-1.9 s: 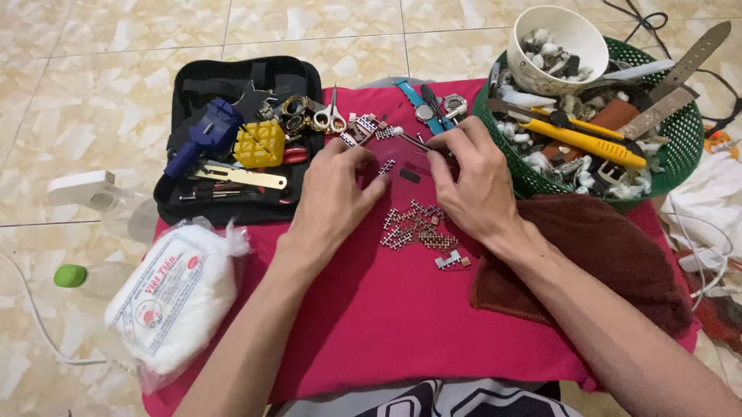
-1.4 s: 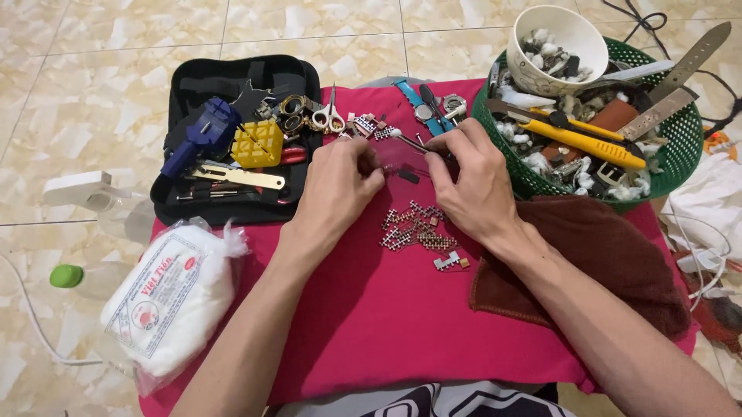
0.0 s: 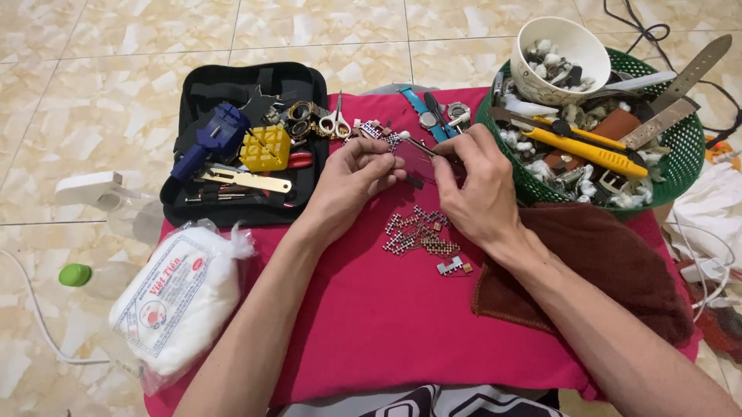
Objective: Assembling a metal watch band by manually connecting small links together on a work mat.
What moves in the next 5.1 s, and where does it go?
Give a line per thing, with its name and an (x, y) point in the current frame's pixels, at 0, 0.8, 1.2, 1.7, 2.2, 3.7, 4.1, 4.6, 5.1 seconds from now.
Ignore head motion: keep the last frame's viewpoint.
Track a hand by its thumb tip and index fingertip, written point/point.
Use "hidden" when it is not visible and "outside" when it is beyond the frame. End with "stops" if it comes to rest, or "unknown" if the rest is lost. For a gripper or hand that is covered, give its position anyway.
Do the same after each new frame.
metal tweezers with cotton tip: (429, 151) (425, 154) (423, 154) (412, 137) (390, 136) (405, 138) stops
small black sandpaper piece: (414, 182) (414, 182) (414, 182) (414, 182) (414, 182) (414, 182) (413, 173) (412, 161) (411, 150)
left hand: (391, 157)/(389, 145) (405, 168)/(394, 157) (403, 166)/(393, 154) (396, 162)/(385, 152) (397, 162)/(386, 153) (382, 154)/(377, 133) (383, 155)/(389, 133) (397, 162)/(398, 138) (401, 168)/(399, 139)
right hand: (438, 157)/(437, 153) (433, 160)/(432, 154) (430, 161)/(429, 155) (417, 140)/(417, 136) (402, 142)/(401, 139) (424, 175)/(425, 167) (413, 177)/(413, 170) (415, 163)/(413, 161) (415, 154)/(413, 151)

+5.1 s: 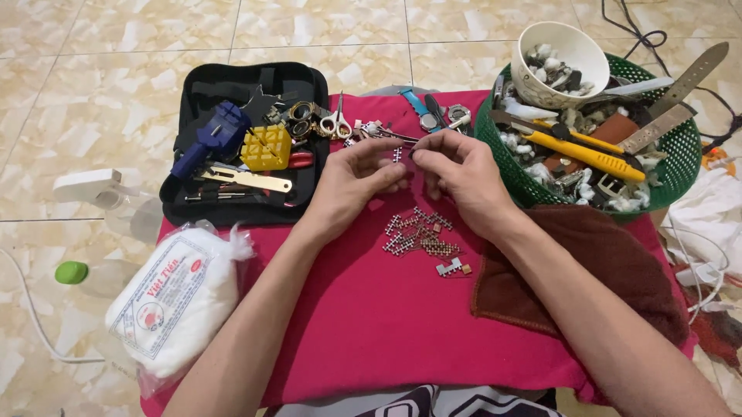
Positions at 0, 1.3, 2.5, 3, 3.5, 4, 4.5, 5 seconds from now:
small silver watch band link section: (397, 154) (408, 167) stops
left hand: (402, 171)/(400, 142) (408, 185)/(412, 154) stops
right hand: (416, 157)/(414, 154) (421, 169)/(423, 159) (422, 167)/(422, 153) (418, 169)/(422, 154) (421, 168)/(430, 153) (420, 170)/(428, 147) (417, 173)/(423, 155) (416, 171)/(423, 154)

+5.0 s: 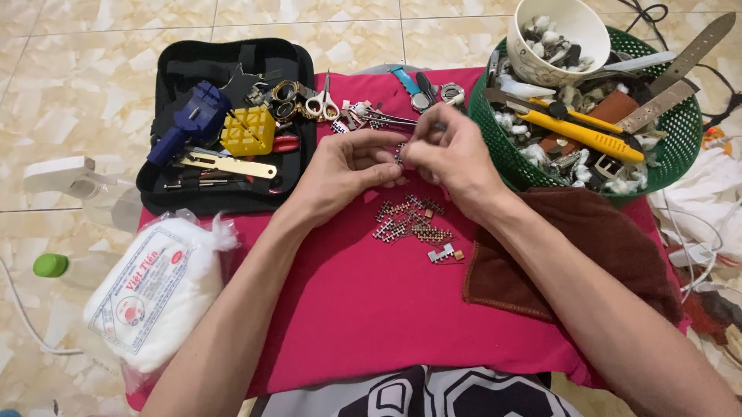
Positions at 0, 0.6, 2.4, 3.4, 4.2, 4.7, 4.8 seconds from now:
right hand: (409, 154)/(416, 136) (409, 155)/(414, 138) (414, 145)/(423, 143) (402, 157)/(411, 152) (405, 151)/(416, 143) (407, 147)/(425, 132) (403, 149)/(422, 133)

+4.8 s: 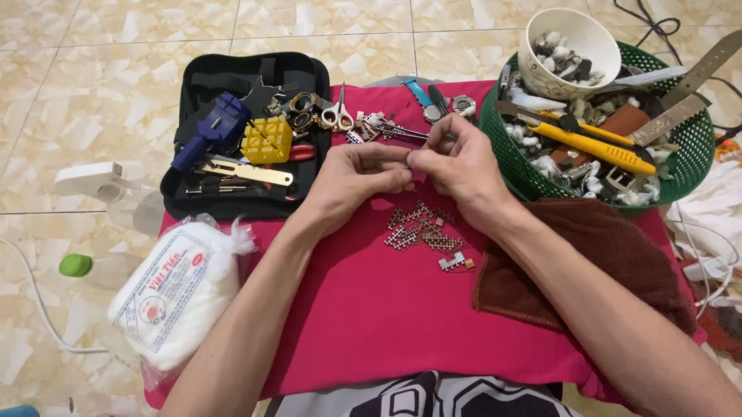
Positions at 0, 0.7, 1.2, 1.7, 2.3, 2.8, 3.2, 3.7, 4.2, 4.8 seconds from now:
right hand: (413, 156)/(431, 142) (416, 155)/(435, 136) (418, 153)/(435, 138) (415, 157)/(432, 139) (413, 159)/(432, 133) (413, 154)/(435, 132) (418, 156)/(434, 136) (421, 155)/(436, 134) (417, 160)/(429, 145) (415, 159)/(427, 159)

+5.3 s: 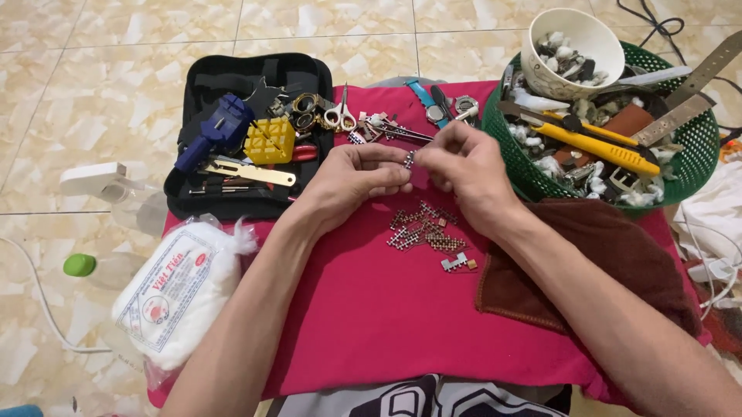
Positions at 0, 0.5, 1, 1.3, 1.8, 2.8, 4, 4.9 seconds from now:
left hand: (405, 179)/(406, 156) (403, 180)/(405, 157) (403, 181)/(404, 156) (403, 183)/(404, 158) (403, 182)/(404, 156) (400, 184)/(404, 158) (402, 171)/(402, 138) (405, 162)/(397, 147)
right hand: (413, 162)/(427, 160) (411, 162)/(426, 160) (407, 165)/(425, 165) (406, 163)/(425, 163) (408, 164)/(425, 165) (408, 164)/(423, 163) (425, 146)/(416, 134) (421, 148)/(416, 137)

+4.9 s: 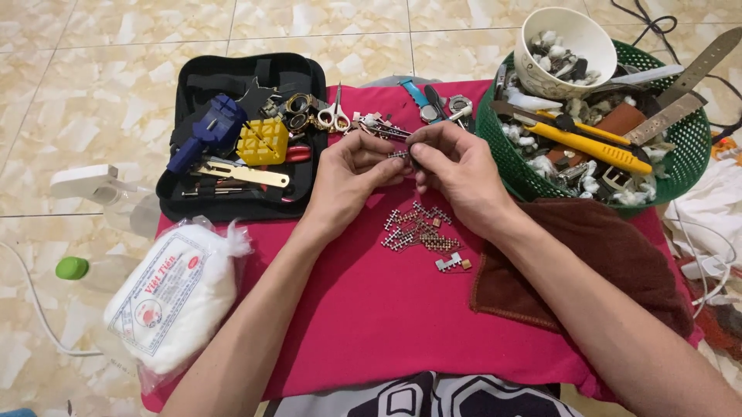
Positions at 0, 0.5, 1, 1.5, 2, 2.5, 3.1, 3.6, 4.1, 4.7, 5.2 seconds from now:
left hand: (401, 165)/(393, 150) (399, 162)/(391, 151) (406, 174)/(395, 148) (402, 175)/(403, 143) (402, 178)/(408, 170) (396, 165)/(409, 167) (397, 165)/(407, 173) (396, 166)/(405, 174) stops
right hand: (417, 150)/(412, 139) (415, 151)/(406, 143) (414, 156)/(406, 145) (414, 159)/(403, 146) (414, 160)/(404, 149) (419, 157)/(409, 143) (413, 164)/(422, 150) (411, 162)/(425, 154) (409, 163)/(424, 155) stops

